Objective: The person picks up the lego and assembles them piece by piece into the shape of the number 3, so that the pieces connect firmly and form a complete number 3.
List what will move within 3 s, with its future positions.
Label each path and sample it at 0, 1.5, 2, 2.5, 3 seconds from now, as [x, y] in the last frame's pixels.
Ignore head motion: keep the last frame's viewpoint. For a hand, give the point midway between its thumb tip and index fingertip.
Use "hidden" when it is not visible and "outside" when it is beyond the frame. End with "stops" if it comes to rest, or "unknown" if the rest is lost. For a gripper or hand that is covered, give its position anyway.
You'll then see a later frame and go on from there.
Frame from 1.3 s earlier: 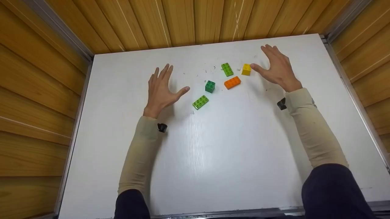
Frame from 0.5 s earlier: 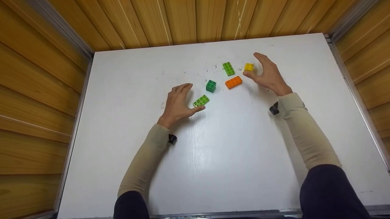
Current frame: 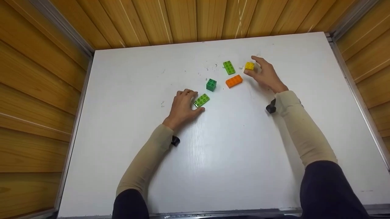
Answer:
yellow square lego brick: [249, 66] [249, 67] [249, 71] [249, 76] [242, 82]
right hand: [251, 65] [253, 67] [253, 71] [253, 77] [246, 84]

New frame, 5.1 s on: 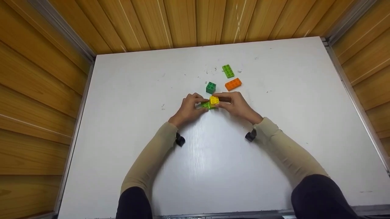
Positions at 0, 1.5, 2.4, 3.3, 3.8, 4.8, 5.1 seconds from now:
right hand: [217, 102] [220, 103] [222, 103] [221, 103] [222, 103] [232, 86] [233, 86]

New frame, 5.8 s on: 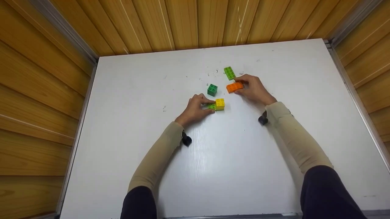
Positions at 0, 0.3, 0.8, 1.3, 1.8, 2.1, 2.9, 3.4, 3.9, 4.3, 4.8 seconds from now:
orange rectangular lego brick: [235, 88] [235, 88] [235, 87] [234, 85] [231, 85] [230, 85] [224, 90] [221, 93] [219, 96] [218, 98] [217, 100]
right hand: [238, 87] [238, 89] [238, 88] [238, 87] [233, 88] [231, 88] [226, 93] [223, 96] [221, 99] [219, 101] [219, 103]

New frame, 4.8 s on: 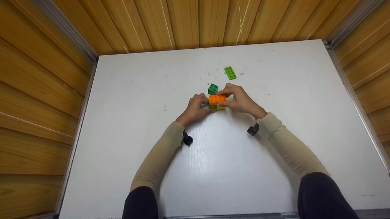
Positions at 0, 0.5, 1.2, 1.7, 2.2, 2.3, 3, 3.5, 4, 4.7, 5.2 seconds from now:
left hand: [219, 109] [219, 109] [219, 109] [219, 109] [218, 110] [218, 110] [218, 110] [218, 110] [217, 110] [211, 98] [213, 92]
right hand: [219, 102] [219, 103] [219, 104] [219, 104] [221, 105] [222, 105] [225, 104] stops

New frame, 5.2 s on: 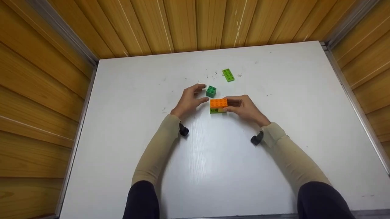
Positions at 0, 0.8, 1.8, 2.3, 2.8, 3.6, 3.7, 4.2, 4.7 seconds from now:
dark green square lego brick: [211, 92] [211, 91] [211, 89] [211, 87] [211, 88] [213, 86] [214, 87] [219, 91] [221, 93]
left hand: [211, 94] [215, 92] [214, 91] [214, 89] [214, 89] [217, 88] [219, 89] [223, 92] [225, 96]

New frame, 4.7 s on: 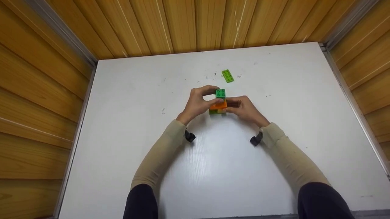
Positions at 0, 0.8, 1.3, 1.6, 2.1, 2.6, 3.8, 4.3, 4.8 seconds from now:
left hand: [225, 97] [227, 100] [228, 102] [228, 103] [228, 103] [228, 104] [220, 105] stops

